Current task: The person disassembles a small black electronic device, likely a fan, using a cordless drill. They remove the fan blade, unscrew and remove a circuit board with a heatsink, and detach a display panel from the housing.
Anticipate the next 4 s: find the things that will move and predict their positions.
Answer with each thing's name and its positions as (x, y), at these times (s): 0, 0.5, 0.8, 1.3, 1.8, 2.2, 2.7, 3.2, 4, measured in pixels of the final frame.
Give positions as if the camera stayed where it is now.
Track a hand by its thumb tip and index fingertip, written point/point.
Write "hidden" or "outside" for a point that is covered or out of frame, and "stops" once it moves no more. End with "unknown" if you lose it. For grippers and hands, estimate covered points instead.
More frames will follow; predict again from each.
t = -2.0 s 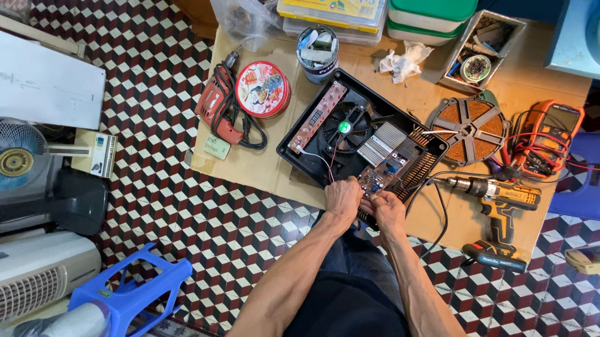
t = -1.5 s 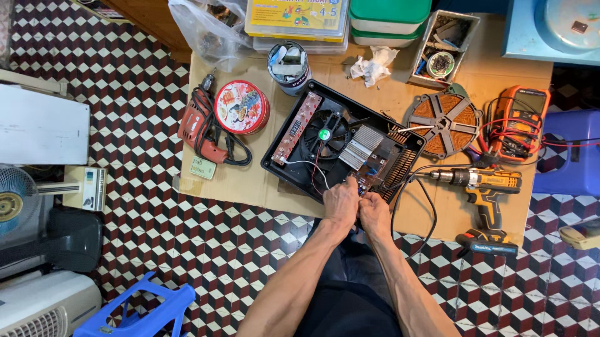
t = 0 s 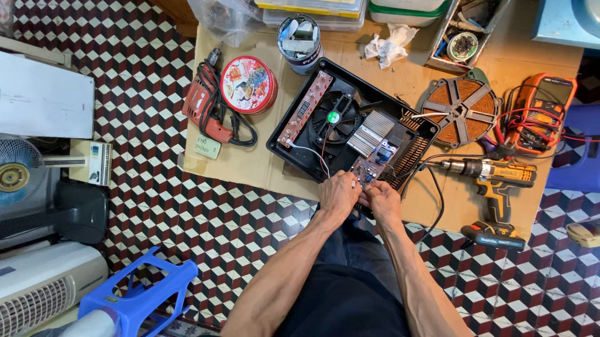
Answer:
green circuit board with heatsink: (374, 149) (373, 151) (371, 153) (378, 152) (411, 160) (470, 153) (486, 139) (480, 103) (484, 108)
left hand: (358, 183)/(352, 182) (356, 184)/(351, 182) (350, 179)/(346, 178) (315, 170)/(302, 149) (402, 174)/(409, 156) (454, 157)/(471, 146) (488, 124)/(494, 115) (483, 68)/(477, 68) (460, 77)/(453, 78)
right hand: (368, 185)/(366, 184) (366, 187)/(364, 187) (368, 189)/(365, 187) (387, 180)/(382, 181) (434, 177)/(418, 175) (480, 168)/(464, 167) (530, 153)/(495, 158) (489, 140)/(474, 141) (508, 138)/(505, 132)

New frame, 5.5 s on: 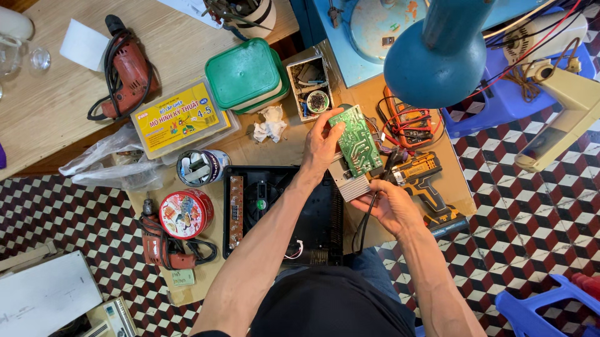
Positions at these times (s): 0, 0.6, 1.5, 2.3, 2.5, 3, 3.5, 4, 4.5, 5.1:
green circuit board with heatsink: (352, 150) (366, 141) (365, 155) (372, 150) (376, 144) (383, 135) (383, 134) (384, 133) (382, 134) (377, 132)
left hand: (342, 125)/(342, 112) (346, 152)/(337, 138) (332, 156)/(335, 142) (337, 148)/(342, 138) (343, 139)/(347, 127) (350, 129)/(354, 116) (353, 129)/(355, 112) (358, 130)/(357, 112) (354, 131)/(348, 113) (346, 138)/(349, 130)
right hand: (372, 184)/(366, 182) (372, 176)/(366, 178) (401, 159)/(406, 146) (381, 160)/(399, 143) (384, 155)/(405, 139) (391, 150)/(412, 133) (391, 148)/(409, 133) (387, 145)/(403, 127) (393, 144)/(403, 128) (394, 147)/(402, 133)

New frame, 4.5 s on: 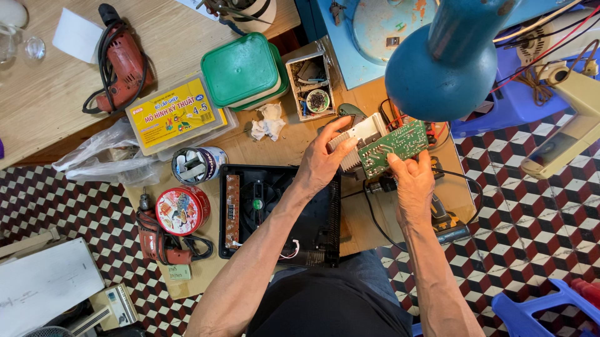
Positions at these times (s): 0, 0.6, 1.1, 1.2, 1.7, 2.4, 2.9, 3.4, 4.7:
left hand: (352, 142)/(349, 120) (344, 148)/(349, 137) (349, 143)/(354, 132) (349, 143)/(355, 132) (359, 146)/(359, 134) stops
right hand: (393, 157)/(405, 139) (394, 160)/(404, 144) (402, 159)/(403, 149) (397, 158)/(398, 147) (391, 160)/(394, 150) (391, 161)/(394, 152) (391, 158)/(392, 156) (392, 160)/(393, 158) (397, 156)/(398, 156)

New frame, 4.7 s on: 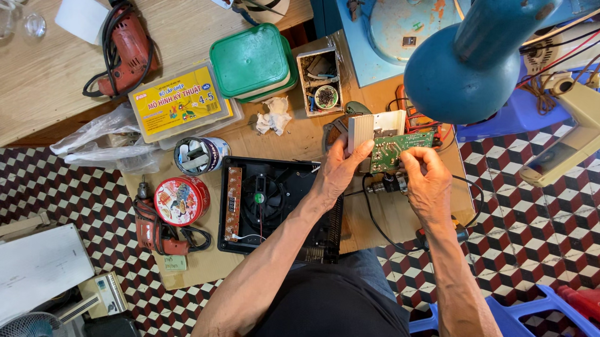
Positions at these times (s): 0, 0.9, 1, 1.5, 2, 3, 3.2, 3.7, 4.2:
green circuit board with heatsink: (389, 143) (377, 141) (377, 141) (378, 140) (379, 140) (378, 138) stops
left hand: (368, 146)/(366, 134) (348, 141)/(351, 131) (347, 141)/(351, 132) (345, 142)/(347, 134) (343, 141)/(348, 131) (340, 140)/(346, 131) (339, 141)/(344, 134) (337, 141)/(344, 132) (338, 141)/(343, 128)
right hand: (403, 155)/(403, 155) (415, 150)/(409, 145) (415, 151)/(409, 145) (420, 150)/(413, 147) (398, 165)/(398, 161) (401, 187)/(401, 182) (410, 185)/(411, 186) (400, 176)/(399, 170) (397, 179)/(395, 170)

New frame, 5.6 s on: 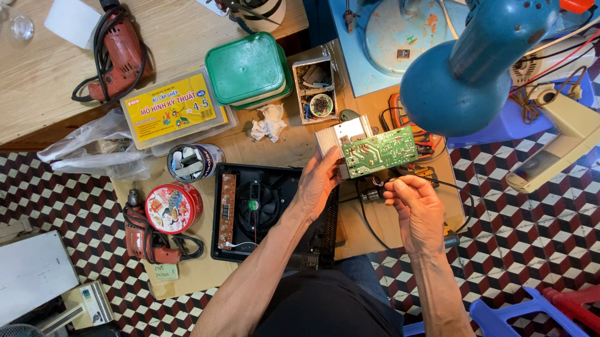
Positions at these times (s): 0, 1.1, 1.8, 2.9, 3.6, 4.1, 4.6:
green circuit board with heatsink: (368, 149) (375, 154) (361, 149) (351, 153) stops
left hand: (333, 151)/(338, 141) (341, 154)/(347, 147) (334, 153)/(336, 144) (408, 256)/(416, 238) (421, 194)/(428, 188) (420, 154)/(429, 150) (425, 148)/(424, 148)
right hand: (402, 185)/(400, 178) (400, 189)/(396, 184) (408, 190)/(404, 185) (443, 248)/(442, 228) (455, 193)/(440, 187) (443, 160)/(434, 149) (442, 155)/(438, 142)

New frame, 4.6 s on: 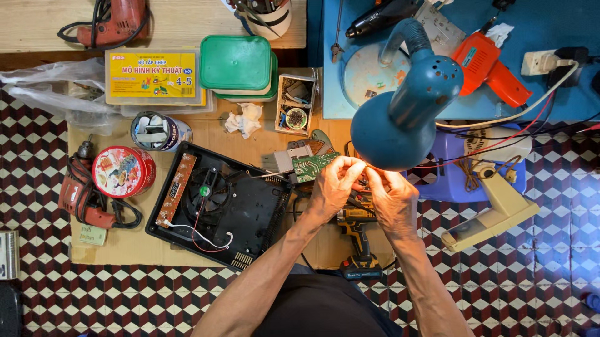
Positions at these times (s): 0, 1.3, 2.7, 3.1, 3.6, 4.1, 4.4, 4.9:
left hand: (360, 164)/(361, 166) (353, 168)/(357, 168) (313, 220)/(316, 217) (240, 271)/(246, 266) (177, 254)/(177, 250) (178, 233)/(174, 230) (155, 229)/(144, 220) (155, 227)/(145, 220)
right hand: (369, 171)/(370, 161) (364, 172)/(360, 172) (325, 221)/(327, 220) (273, 257)/(277, 256) (241, 235)/(248, 237) (226, 241)/(229, 226) (206, 237)/(213, 227) (232, 247)/(245, 227)

